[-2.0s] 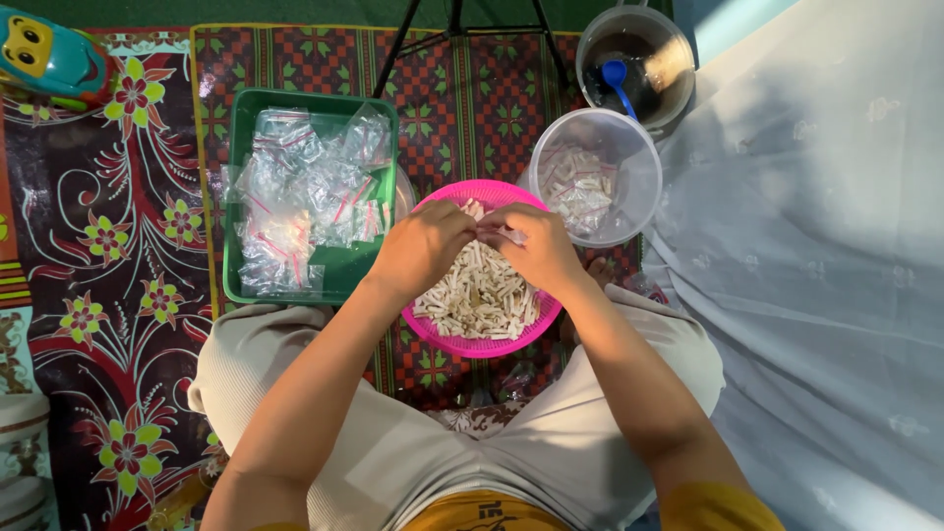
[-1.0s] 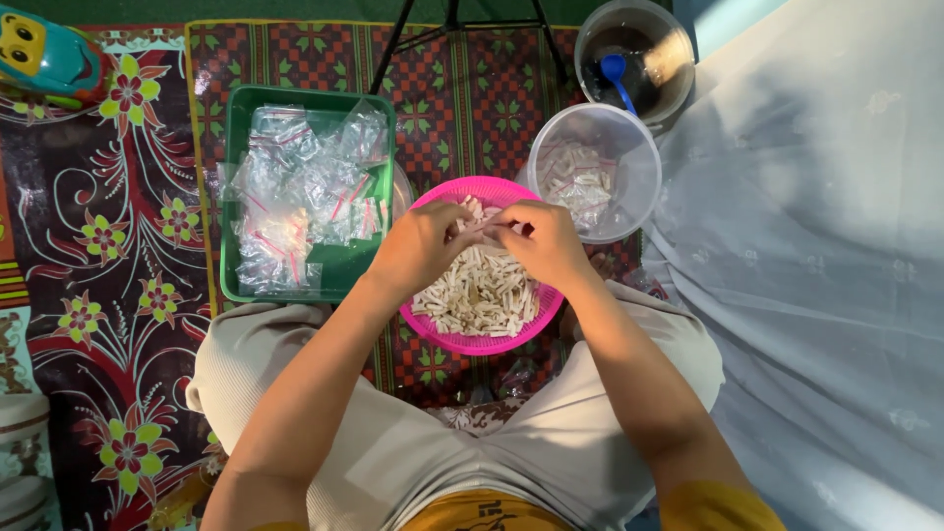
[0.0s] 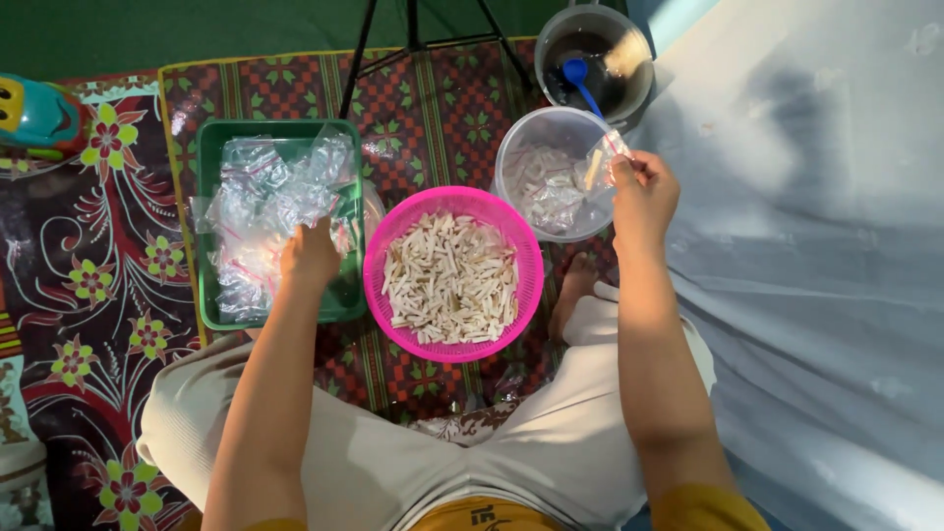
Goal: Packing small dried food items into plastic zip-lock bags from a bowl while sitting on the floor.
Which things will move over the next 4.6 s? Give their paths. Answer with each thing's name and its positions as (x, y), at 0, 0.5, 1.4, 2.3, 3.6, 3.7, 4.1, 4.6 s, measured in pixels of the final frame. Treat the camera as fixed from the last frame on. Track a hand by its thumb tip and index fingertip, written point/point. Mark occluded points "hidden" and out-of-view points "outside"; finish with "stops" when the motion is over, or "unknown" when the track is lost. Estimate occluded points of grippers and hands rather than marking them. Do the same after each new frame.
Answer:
small clear zip-lock bag: (602, 161) (604, 164) (604, 164) (626, 150) hidden hidden hidden hidden
small clear zip-lock bag: hidden hidden hidden (401, 253) (451, 221) (453, 219) (462, 220) (462, 222)
left hand: (327, 252)/(323, 228) (335, 246)/(326, 240) (316, 231)/(317, 237) (377, 253)/(371, 252) (419, 216)/(425, 213) (422, 219)/(425, 211) (425, 223)/(433, 217) (447, 241)/(448, 233)
right hand: (619, 158)/(621, 157) (622, 160)/(623, 158) (617, 165)/(618, 162) (644, 151)/(652, 145) (480, 236)/(479, 222) (480, 234)/(480, 218) (483, 222)/(494, 214) (454, 239)/(466, 230)

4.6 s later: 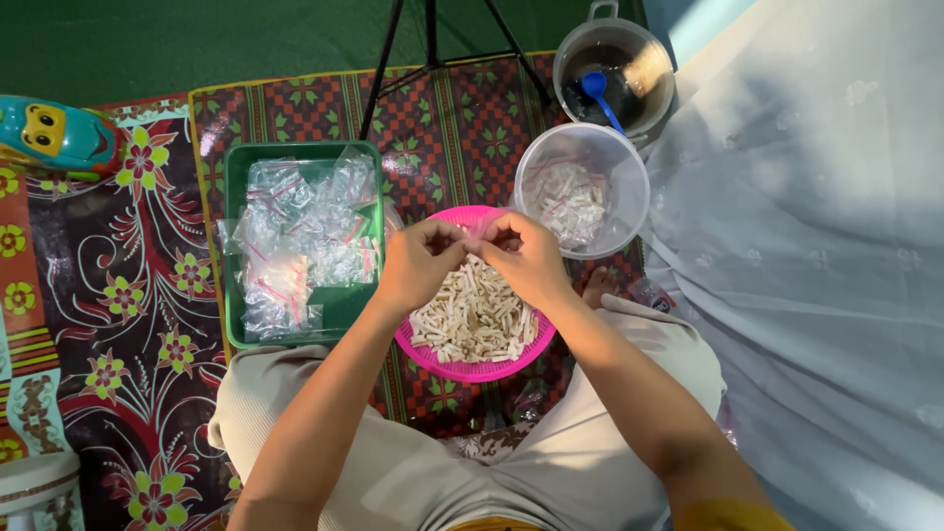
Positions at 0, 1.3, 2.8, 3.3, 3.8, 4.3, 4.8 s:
small clear zip-lock bag: (479, 230) (476, 255) (446, 255) stops
left hand: (464, 249)/(465, 241) (458, 269)/(458, 271) (435, 255)/(425, 264) (439, 254)/(427, 263) stops
right hand: (471, 247)/(484, 238) (489, 263)/(489, 254) (482, 340)/(468, 325) (478, 336)/(472, 330) (482, 336)/(479, 330) stops

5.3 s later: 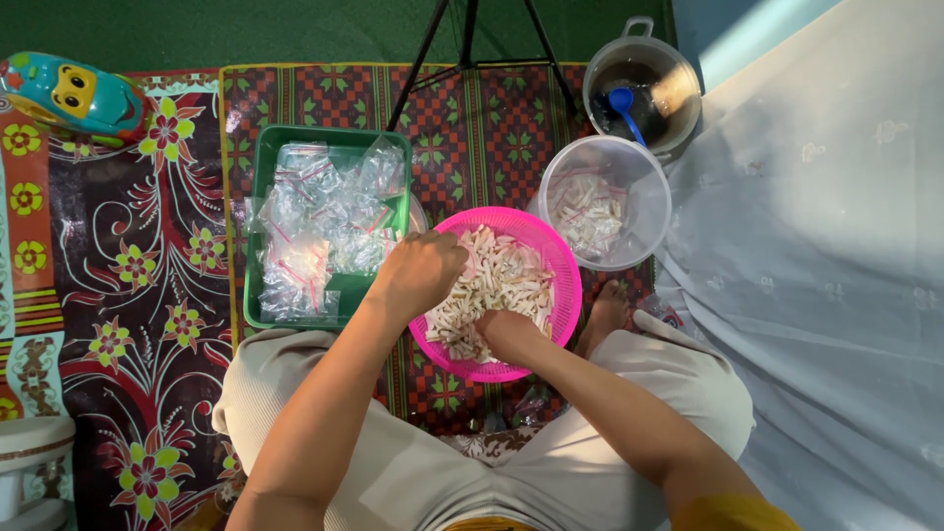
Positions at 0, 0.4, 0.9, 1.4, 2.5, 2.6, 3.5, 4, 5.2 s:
small clear zip-lock bag: (469, 261) (470, 261) (470, 262) (466, 259) (490, 244) (490, 244) (493, 244) (497, 244) (495, 254)
few pale dried food sticks: hidden hidden hidden (489, 305) (514, 212) (514, 211) (514, 221) (505, 239) hidden
left hand: (463, 261)/(450, 266) (462, 263)/(451, 265) (460, 264)/(450, 265) (459, 268)/(451, 261) (467, 244)/(474, 248) (467, 244)/(473, 247) (467, 250)/(476, 251) (477, 249)/(480, 253) (489, 257)/(486, 253)
right hand: (493, 340)/(487, 332) (494, 340)/(489, 335) (497, 340)/(491, 336) (499, 313)/(495, 314) (524, 218)/(533, 211) (523, 217)/(532, 211) (519, 227)/(519, 216) (505, 243)/(509, 233) (497, 259)/(493, 247)

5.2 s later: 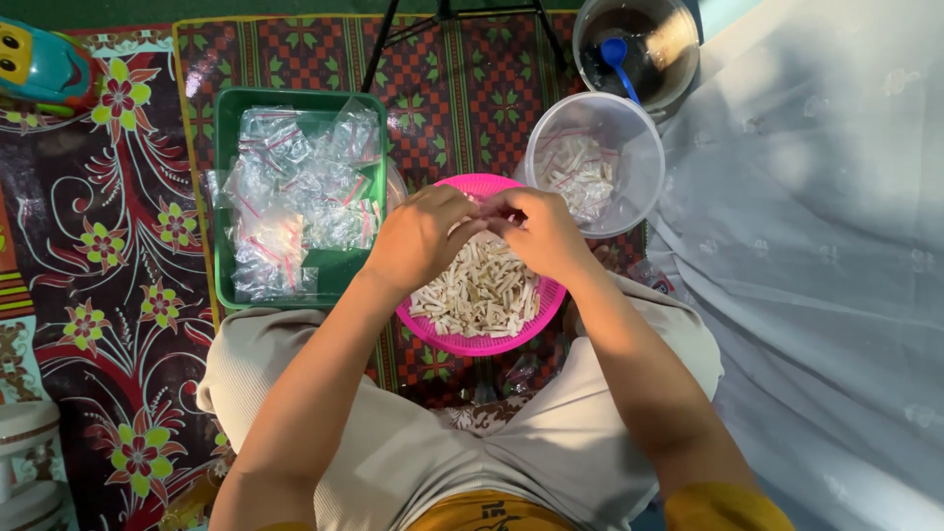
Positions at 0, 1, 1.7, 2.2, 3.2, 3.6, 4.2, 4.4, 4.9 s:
small clear zip-lock bag: hidden hidden hidden hidden (491, 234) (489, 197) (486, 212) (481, 204) (484, 223)
left hand: (477, 223)/(474, 219) (473, 210)/(465, 177) (363, 225)/(345, 216) (375, 202)/(376, 212) (475, 232)/(479, 225) (453, 207)/(453, 196) (482, 234)/(482, 227) (485, 239)/(482, 233) (467, 226)/(468, 221)
right hand: (486, 226)/(482, 212) (513, 200)/(514, 197) (615, 165)/(621, 140) (563, 202)/(568, 181) (488, 230)/(485, 215) (527, 194)/(528, 178) (482, 229)/(494, 222) (489, 225)/(489, 223) (494, 231)/(493, 240)

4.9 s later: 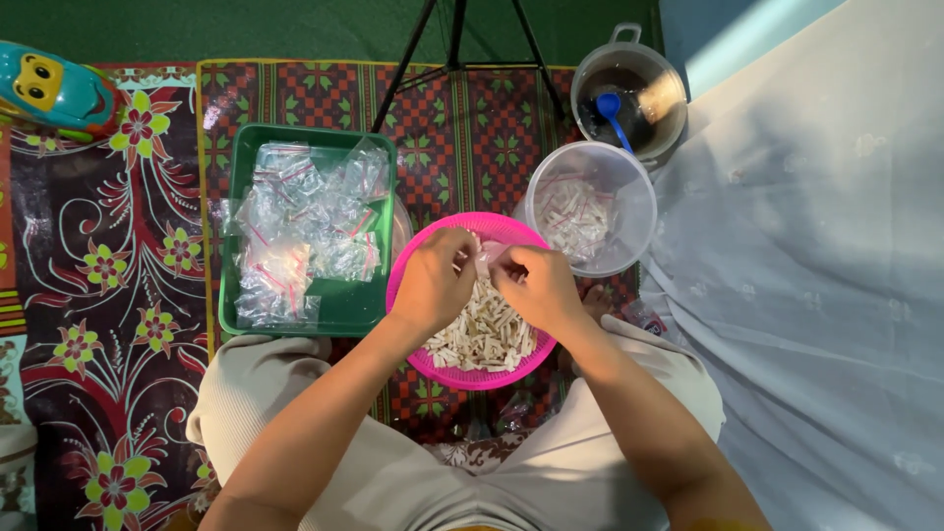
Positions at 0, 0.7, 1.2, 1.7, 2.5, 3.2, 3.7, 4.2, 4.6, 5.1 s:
small clear zip-lock bag: (488, 258) (479, 259) (465, 261) (463, 264) (462, 267) (459, 268) (471, 261) (487, 264) (492, 259) (487, 256)
few pale dried food sticks: hidden hidden hidden hidden hidden (481, 321) (489, 251) (492, 267) hidden hidden
left hand: (471, 260)/(473, 256) (450, 268)/(449, 277) (445, 266)/(442, 278) (444, 268)/(439, 280) (442, 270)/(436, 281) (439, 269)/(434, 279) (452, 264)/(442, 275) (472, 278)/(467, 282) (481, 282)/(473, 285) (470, 273)/(463, 277)
right hand: (498, 266)/(496, 275) (496, 270)/(503, 265) (480, 348)/(470, 304) (469, 334)/(463, 326) (488, 351)/(479, 332) (490, 340)/(489, 336) (492, 262)/(488, 252) (487, 272)/(492, 263) (484, 272)/(499, 264) (478, 258)/(489, 238)

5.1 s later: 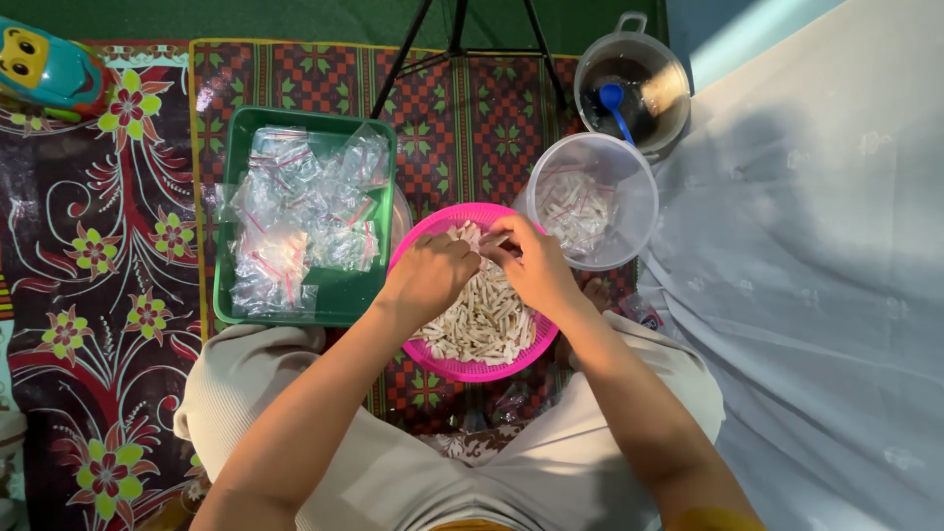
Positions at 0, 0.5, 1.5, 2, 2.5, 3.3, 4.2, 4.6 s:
left hand: (470, 264)/(463, 268) (468, 257)/(465, 262) (478, 249)/(476, 237) (475, 249)/(474, 238) (475, 248)/(470, 243) (478, 253)/(473, 250) (469, 257)/(467, 255) (468, 273)/(467, 232)
right hand: (479, 249)/(490, 229) (479, 250)/(490, 236) (488, 254)/(483, 239) (487, 252)/(483, 240) (488, 247)/(486, 239) (484, 245)/(480, 233) (478, 256)/(479, 251) (510, 244)/(507, 237)

